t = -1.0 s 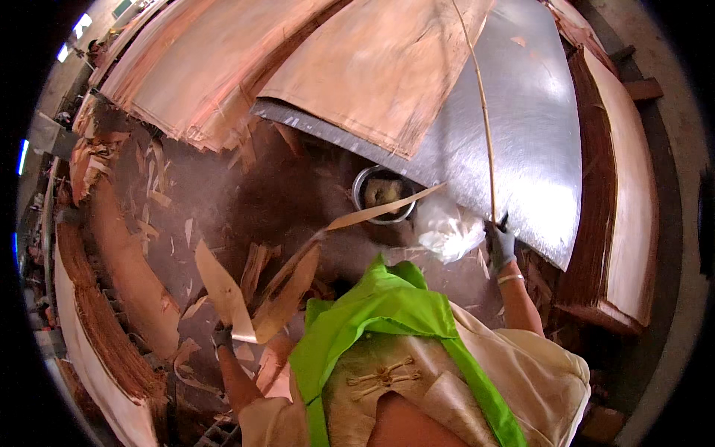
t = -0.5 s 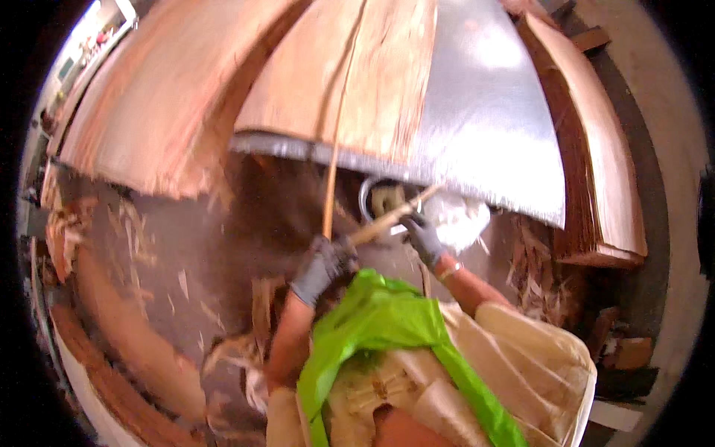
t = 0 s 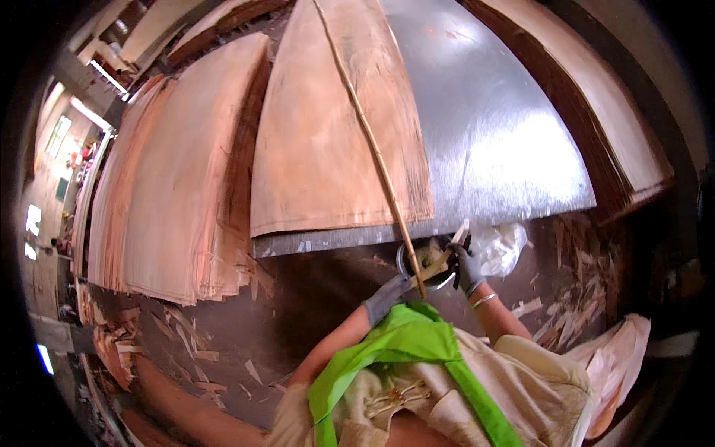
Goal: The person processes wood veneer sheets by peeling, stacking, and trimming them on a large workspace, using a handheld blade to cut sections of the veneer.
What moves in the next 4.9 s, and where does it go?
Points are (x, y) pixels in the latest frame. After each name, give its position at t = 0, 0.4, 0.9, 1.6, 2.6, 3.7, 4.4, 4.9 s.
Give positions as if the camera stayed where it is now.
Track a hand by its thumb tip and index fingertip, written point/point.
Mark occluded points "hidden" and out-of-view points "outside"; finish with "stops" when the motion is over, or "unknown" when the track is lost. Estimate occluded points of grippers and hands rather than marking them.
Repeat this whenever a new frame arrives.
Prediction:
long bamboo stick: (365, 132) (346, 155) (288, 133) (272, 131) (275, 139) (329, 239) hidden hidden
narrow veneer strip: (438, 264) (453, 288) hidden hidden hidden hidden hidden hidden
large wood veneer sheet: (335, 129) (335, 129) (335, 129) (332, 126) (313, 98) (279, 99) (266, 100) (294, 90)
small handheld blade: hidden hidden hidden (373, 212) (359, 154) (329, 168) (334, 14) (467, 74)
left hand: (410, 283)/(416, 279) (381, 256)/(384, 256) (292, 246)/(296, 248) (273, 247)/(277, 249) (267, 221)/(271, 217) (330, 244)/(333, 252) (276, 232)/(291, 240) (258, 248)/(266, 236)
right hand: (455, 244)/(451, 248) (528, 293)/(522, 291) (433, 256)/(435, 251) (378, 224)/(382, 223) (339, 156)/(345, 164) (317, 179)/(327, 182) (331, 41)/(348, 47) (452, 99)/(463, 111)

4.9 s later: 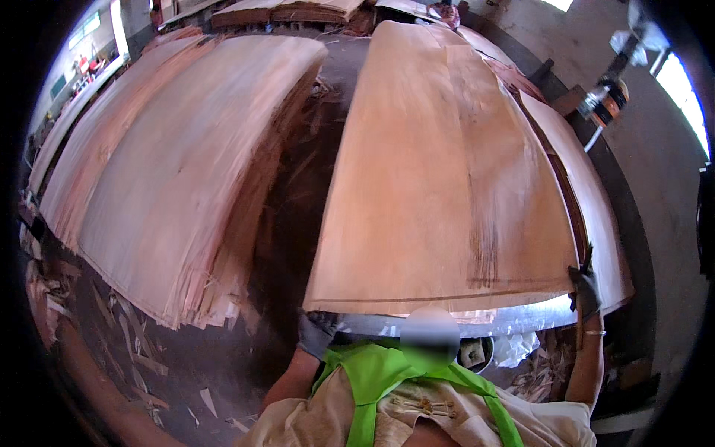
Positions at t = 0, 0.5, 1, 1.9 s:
large wood veneer sheet: (436, 173) (466, 190) (467, 198) (466, 196)
small handheld blade: (588, 257) (567, 278) (555, 294) (529, 337)
left hand: (302, 308)/(320, 300) (320, 274)/(316, 269) (341, 295)/(314, 300) (403, 292)/(393, 282)
right hand: (572, 268)/(573, 277) (559, 282)/(560, 289) (548, 299)/(548, 305) (523, 342)/(525, 344)

